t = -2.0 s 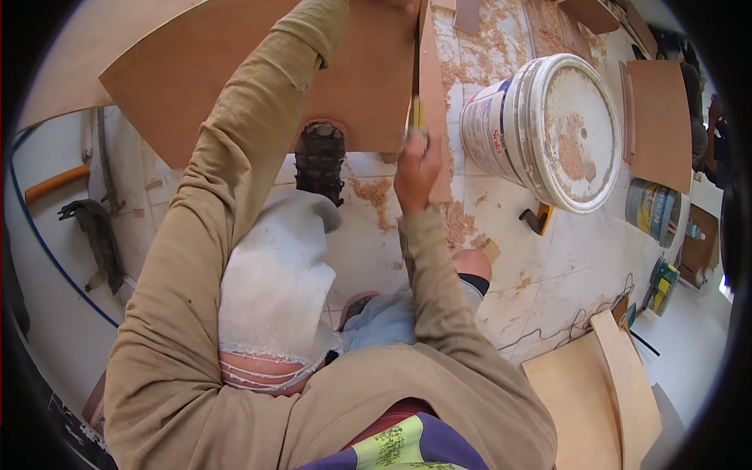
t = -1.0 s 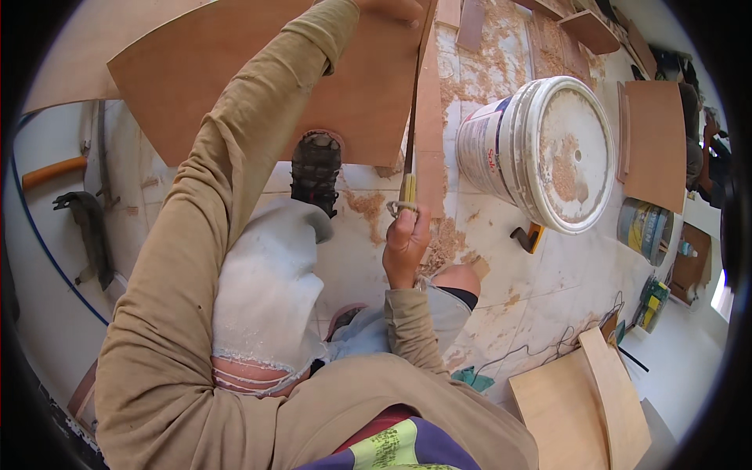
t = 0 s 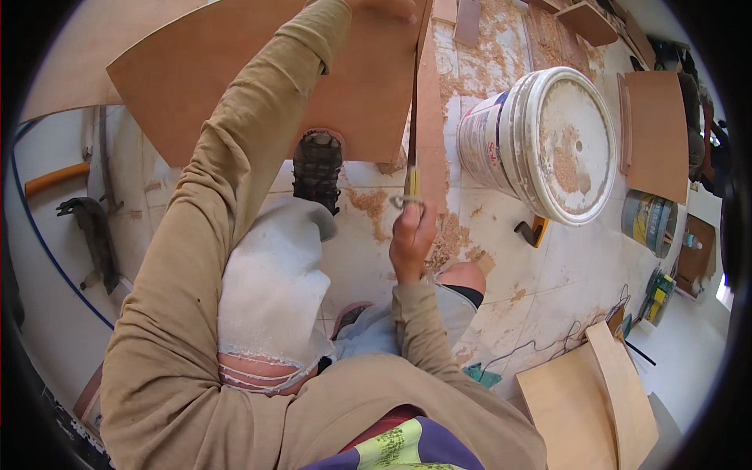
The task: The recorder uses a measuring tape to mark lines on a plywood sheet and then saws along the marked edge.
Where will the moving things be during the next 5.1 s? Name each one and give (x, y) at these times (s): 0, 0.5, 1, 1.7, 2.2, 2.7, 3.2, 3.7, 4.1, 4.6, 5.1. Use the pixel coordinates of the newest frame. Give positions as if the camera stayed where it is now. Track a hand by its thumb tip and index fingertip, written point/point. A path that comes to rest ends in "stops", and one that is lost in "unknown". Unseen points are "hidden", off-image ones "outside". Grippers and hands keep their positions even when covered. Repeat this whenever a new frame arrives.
yellow-handled hand saw: (412, 162) (415, 59) (414, 137) (414, 34) (414, 41) (416, 23) (417, 33) (415, 35) (417, 51) (404, 123) (404, 123)
tape measure with green blade: hidden hidden hidden hidden hidden hidden (201, 273) (201, 273) (201, 273) (201, 273) (214, 241)
left hand: (407, 5)/outside (406, 11)/outside (403, 9)/outside (397, 11)/outside (401, 11)/outside (414, 26)/(421, 2) (405, 6)/outside outside (389, 1)/outside (188, 254)/(170, 254) (229, 238)/(215, 229)
right hand: (417, 178)/(410, 170) (420, 81)/(415, 88) (418, 164)/(408, 162) (413, 69)/(412, 67) (415, 76)/(410, 75) (417, 48)/(417, 52) (423, 59)/(414, 70) (420, 59)/(414, 70) (424, 77)/(414, 86) (481, 98)/(471, 89) (283, 220)/(284, 210)

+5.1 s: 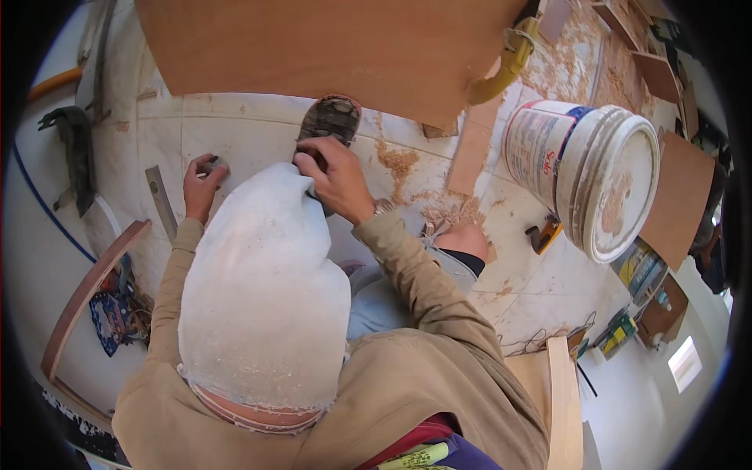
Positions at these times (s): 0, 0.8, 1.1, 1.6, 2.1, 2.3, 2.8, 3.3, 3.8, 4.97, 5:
tape measure with green blade: (208, 168) (489, 151) (484, 144) (469, 120) (458, 123) (459, 122) (465, 129) (462, 129) (474, 127) (465, 133) (463, 134)
left hand: (225, 165)/(210, 152) (164, 99)/(168, 100) (161, 88)/(164, 85) (159, 88)/(161, 86) (159, 83)/(162, 78) (160, 83)/(162, 77) (166, 87)/(170, 83) (170, 86)/(173, 83) (172, 85)/(174, 82) (165, 88)/(165, 86) (161, 89)/(162, 87)
right hand: (302, 162)/(306, 149) (492, 164)/(483, 139) (485, 154)/(478, 132) (474, 132)/(467, 110) (467, 132)/(462, 113) stops

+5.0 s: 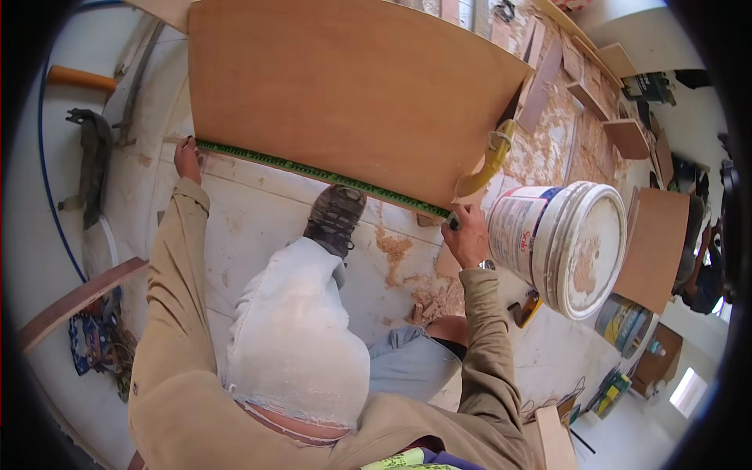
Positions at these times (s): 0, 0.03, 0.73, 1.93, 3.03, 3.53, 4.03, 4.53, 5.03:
yellow-handled hand saw: (499, 141) (499, 141) (499, 141) (552, 162) (461, 260) stops
tape measure with green blade: (454, 221) (452, 221) (371, 219) hidden (342, 200) (545, 149) (475, 175) (477, 191) (492, 217)
large plywood sheet: (353, 94) (353, 94) (353, 94) (353, 94) (353, 94) (353, 94) (347, 99) (340, 154) (331, 158)
left hand: (191, 139)/(191, 137) (187, 138)/(188, 137) (360, 209)/(361, 199) (291, 94)/(290, 75) (318, 190)/(337, 180) (191, 25)/(193, 20) (199, 90)/(213, 89) (208, 151)/(214, 149) (198, 159)/(198, 150)
right hand: (449, 225)/(454, 205) (449, 226)/(454, 206) (356, 224)/(367, 200) (521, 181)/(535, 173) (329, 208)/(340, 175) (550, 163)/(541, 127) (470, 186)/(465, 163) (468, 200)/(464, 185) (483, 225)/(483, 205)

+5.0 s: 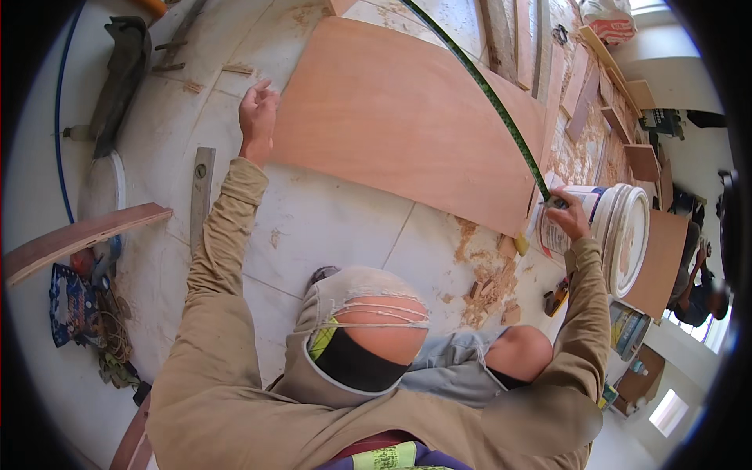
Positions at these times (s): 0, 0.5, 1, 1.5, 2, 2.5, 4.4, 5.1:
tape measure with green blade: (556, 203) (511, 198) (579, 160) (520, 147) (492, 122) (473, 108) (456, 62) (603, 239)
left hand: (273, 92)/(272, 83) (300, 202)/(300, 194) (98, 260)/(107, 257) (94, 175)/(94, 169) (113, 197)/(113, 210) (109, 204)/(111, 214) (111, 208)/(114, 220) (314, 88)/(312, 85)
right hand: (549, 209)/(547, 192) (506, 208)/(496, 186) (568, 110)/(569, 94) (512, 114)/(508, 92) (485, 109)/(479, 82) (464, 106)/(453, 77) (465, 69)/(451, 28) (600, 233)/(597, 205)

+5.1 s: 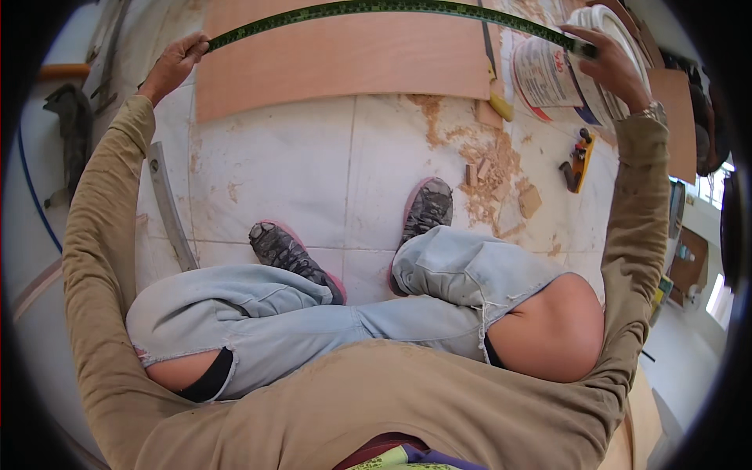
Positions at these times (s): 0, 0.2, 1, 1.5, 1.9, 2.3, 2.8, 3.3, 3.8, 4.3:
tape measure with green blade: (585, 51) (531, 76) (496, 84) (490, 86) (497, 95) (492, 93) (485, 124) (481, 85) (321, 40) (330, 24)
left hand: (208, 44)/(209, 44) (246, 69)/(242, 70) (182, 116)/(188, 113) (179, 115)/(184, 112) (180, 116)/(184, 112) (182, 118)/(186, 114) (178, 133)/(182, 129) (177, 108)/(181, 105) (308, 18)/(316, 13) (319, 1)/outside
right hand: (585, 58)/(563, 26) (536, 86)/(523, 68) (503, 95)/(488, 79) (497, 98)/(486, 84) (498, 102)/(493, 83) (493, 103)/(484, 90) (490, 136)/(479, 123) (485, 100)/(469, 82) outside unknown

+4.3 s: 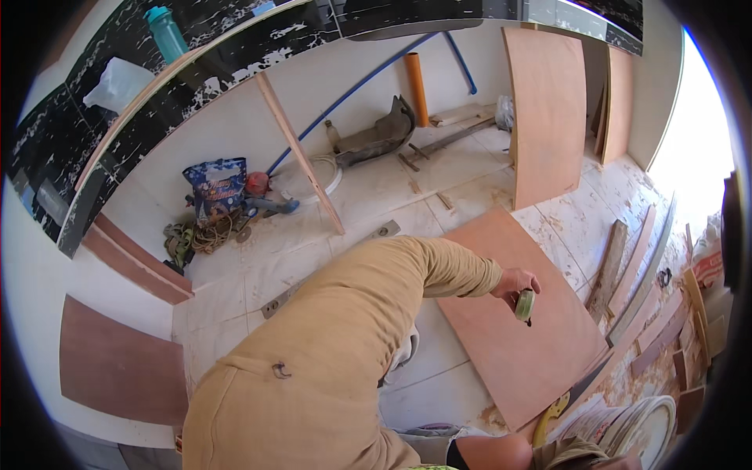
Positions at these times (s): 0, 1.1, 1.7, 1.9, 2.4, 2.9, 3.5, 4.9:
tape measure with green blade: (524, 304) (512, 354) (490, 201) (494, 202) (497, 204) (498, 206) (499, 205) (494, 199)
red pencil: hidden (577, 351) (616, 349) (617, 355) (621, 359) (625, 365) (625, 361) (626, 358)
left hand: (534, 287)/(539, 288) (533, 358)/(524, 368) (495, 205)/(492, 203) (498, 207)/(496, 203) (500, 211)/(500, 211) (499, 214)/(500, 214) (501, 211)/(499, 211) (493, 204)/(489, 203)
right hand: outside (568, 351)/(566, 356) (606, 348)/(604, 353) (609, 353)/(606, 358) (612, 358)/(611, 362) (617, 363)/(616, 365) (616, 359)/(615, 360) (617, 349)/(612, 353)

